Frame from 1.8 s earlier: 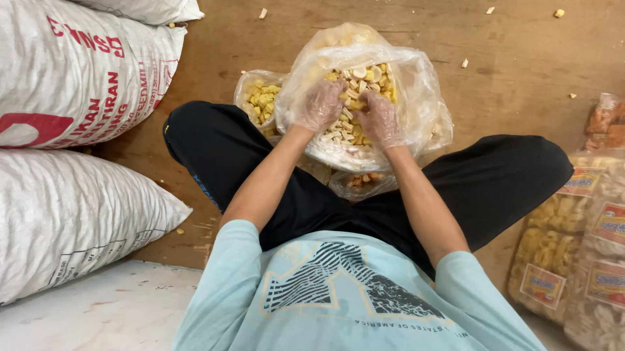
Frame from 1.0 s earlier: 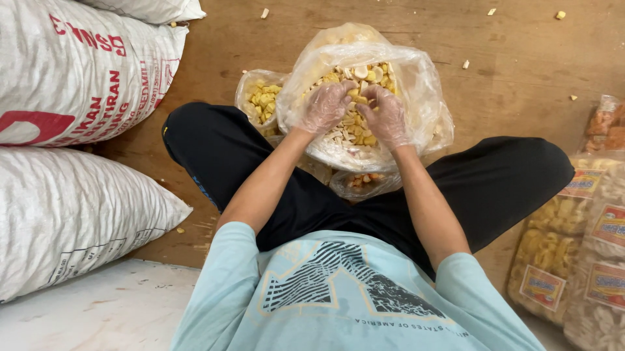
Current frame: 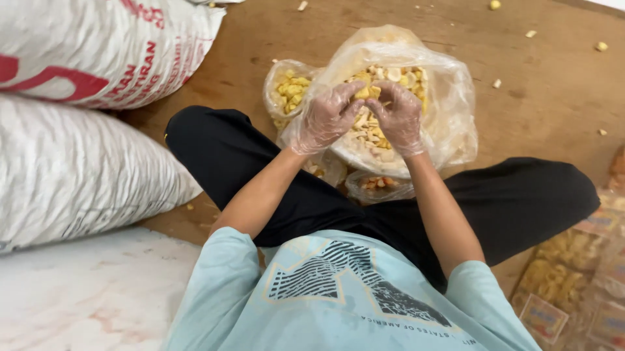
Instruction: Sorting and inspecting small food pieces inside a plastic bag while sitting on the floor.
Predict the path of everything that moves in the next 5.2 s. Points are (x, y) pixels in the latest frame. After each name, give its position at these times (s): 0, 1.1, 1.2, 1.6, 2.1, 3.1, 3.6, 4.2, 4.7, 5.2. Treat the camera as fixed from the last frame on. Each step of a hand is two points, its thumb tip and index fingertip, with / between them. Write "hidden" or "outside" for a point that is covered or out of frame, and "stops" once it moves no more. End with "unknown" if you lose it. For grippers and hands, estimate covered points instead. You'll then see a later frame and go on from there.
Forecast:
yellow snack piece: (362, 93) (261, 57) hidden hidden hidden hidden hidden hidden hidden hidden
yellow snack piece: (374, 92) (279, 57) hidden hidden hidden hidden hidden hidden hidden hidden
left hand: (362, 101)/(363, 85) (266, 56)/(267, 57) (269, 60)/(259, 45) (279, 54)/(275, 45) (357, 69)/(364, 58) (368, 124)/(368, 113) (368, 127)/(360, 120) (362, 127)/(355, 126) (357, 107)/(361, 102) (375, 97)/(409, 87)
right hand: (363, 98)/(375, 85) (274, 57)/(276, 57) (273, 60)/(275, 49) (290, 52)/(290, 45) (367, 67)/(371, 68) (380, 147)/(393, 135) (388, 131)/(392, 123) (392, 118)/(402, 112) (392, 117)/(397, 114) (403, 117)/(400, 125)

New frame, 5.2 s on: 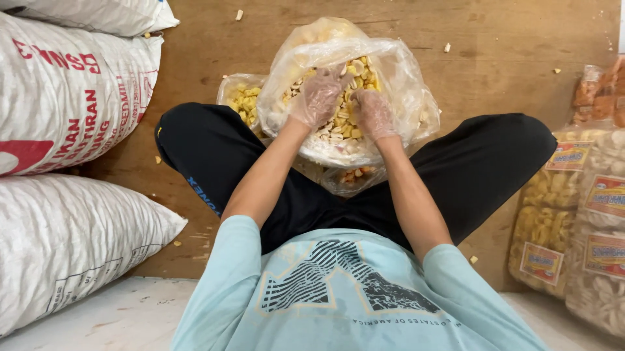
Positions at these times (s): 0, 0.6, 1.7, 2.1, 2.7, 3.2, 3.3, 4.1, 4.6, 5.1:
small pale snack piece: hidden (353, 95) (274, 168) hidden hidden hidden hidden hidden hidden hidden
small pale snack piece: hidden hidden hidden hidden hidden hidden hidden (332, 92) (300, 136) (282, 169)
left hand: (324, 90)/(355, 72) (346, 78)/(345, 85) (276, 168)/(277, 164) (300, 133)/(301, 128) (350, 75)/(353, 75) (344, 89)/(335, 90) (347, 84)/(348, 91) (328, 84)/(330, 78) (298, 141)/(297, 138) (278, 174)/(278, 170)
right hand: (356, 104)/(354, 112) (356, 100)/(354, 96) (281, 175)/(276, 163) (315, 125)/(316, 119) (354, 90)/(352, 75) (351, 85)/(349, 74) (351, 85)/(345, 80) (335, 96)/(337, 96) (303, 143)/(306, 138) (288, 174)/(291, 166)

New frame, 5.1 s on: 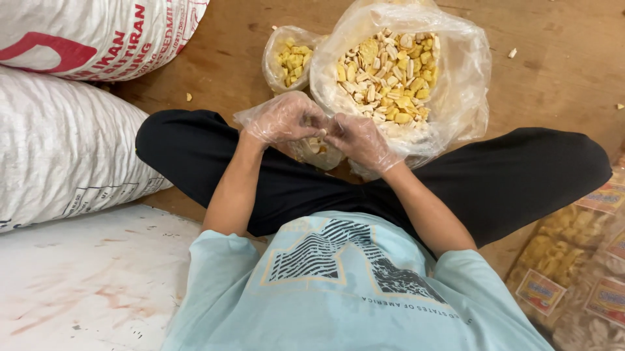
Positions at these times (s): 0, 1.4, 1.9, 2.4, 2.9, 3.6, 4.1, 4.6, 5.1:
small pale snack piece: hidden hidden hidden hidden hidden (365, 103) (324, 129) hidden hidden
left hand: (320, 135)/(321, 131) (406, 57)/(405, 57) (402, 57)/(399, 64) (370, 34)/(365, 36) (380, 41)/(385, 44) (359, 105)/(361, 101) (321, 131)/(322, 126) (325, 120)/(326, 113) (371, 80)/(374, 72)
right hand: (326, 139)/(331, 131) (415, 58)/(427, 35) (405, 54)/(412, 50) (401, 46)/(406, 56) (400, 45)/(401, 54) (362, 111)/(367, 97) (324, 136)/(326, 123) (328, 133)/(330, 120) (390, 93)/(387, 89)

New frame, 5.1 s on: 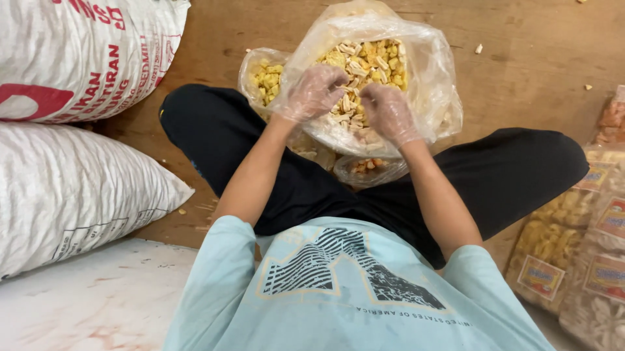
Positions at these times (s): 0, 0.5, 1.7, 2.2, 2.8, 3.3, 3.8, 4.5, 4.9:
handful of mixed snack pieces: hidden hidden (367, 120) (373, 105) (368, 89) (365, 83) (361, 76) (361, 70) hidden
left hand: (342, 94)/(343, 86) (340, 100)/(344, 93) (350, 140)/(368, 97) (366, 103)/(368, 72) (353, 80)/(354, 46) (351, 87)/(364, 57) (357, 79)/(364, 52) (358, 77)/(366, 59) (347, 71)/(358, 56)
right hand: (362, 103)/(359, 100) (393, 104)/(392, 100) (361, 90)/(380, 105) (393, 80)/(363, 93) (405, 72)/(362, 78) (376, 69)/(363, 73) (367, 77)/(364, 67) (362, 84)/(363, 65) (367, 80)/(364, 79)

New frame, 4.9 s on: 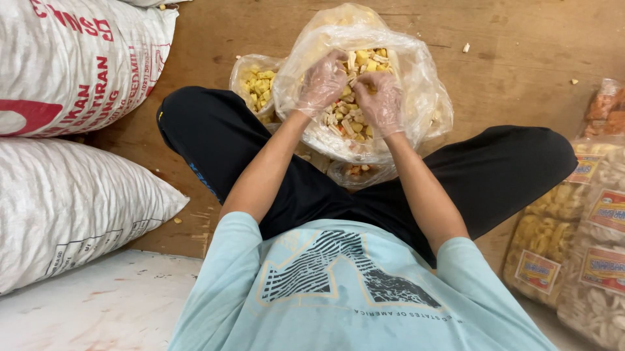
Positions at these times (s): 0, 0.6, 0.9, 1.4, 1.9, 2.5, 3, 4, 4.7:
yellow snack piece: hidden (343, 75) (346, 74) (340, 79) (239, 70) hidden hidden hidden hidden
yellow snack piece: hidden hidden (362, 74) (349, 76) (257, 74) hidden hidden hidden hidden
left hand: (338, 74)/(348, 59) (348, 82)/(351, 68) (359, 79)/(355, 70) (348, 79)/(348, 63) (244, 72)/(239, 56) (218, 66)/(210, 49) (264, 43)/(261, 26) (353, 86)/(375, 58) (358, 75)/(364, 57)
right hand: (357, 82)/(354, 82) (370, 85)/(366, 81) (363, 76)/(366, 74) (348, 79)/(347, 72) (260, 77)/(256, 67) (233, 61)/(226, 44) (298, 52)/(300, 52) (356, 81)/(357, 63) (344, 76)/(352, 64)

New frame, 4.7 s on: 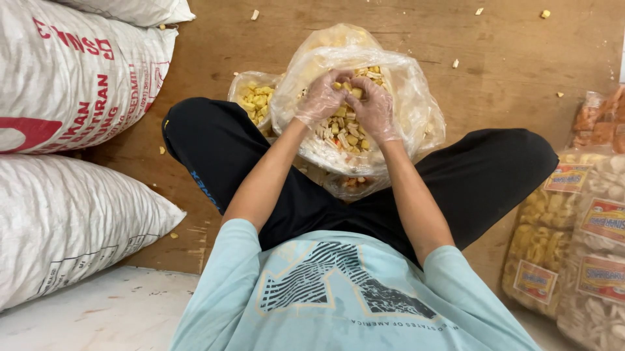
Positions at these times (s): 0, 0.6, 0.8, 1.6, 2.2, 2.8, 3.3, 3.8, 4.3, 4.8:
yellow snack piece: (338, 86) (344, 79) (341, 78) (349, 80) (337, 88) (264, 95) (223, 82) hidden hidden hidden
yellow snack piece: (356, 93) (354, 84) (353, 84) (360, 77) (348, 90) (277, 100) (234, 80) hidden hidden hidden
left hand: (350, 92)/(356, 76) (351, 87)/(349, 71) (352, 86)/(347, 68) (356, 85)/(348, 69) (344, 91)/(337, 81) (270, 97)/(260, 91) (229, 89)/(221, 81) (223, 85)/(215, 73) (302, 82)/(301, 78) (338, 108)/(342, 99)
right hand: (337, 94)/(344, 83) (351, 90)/(348, 74) (346, 89)/(350, 69) (359, 81)/(364, 66) (341, 88)/(345, 79) (274, 105)/(274, 92) (234, 85)/(233, 76) (241, 74)/(234, 58) (316, 93)/(317, 87) (343, 115)/(345, 96)

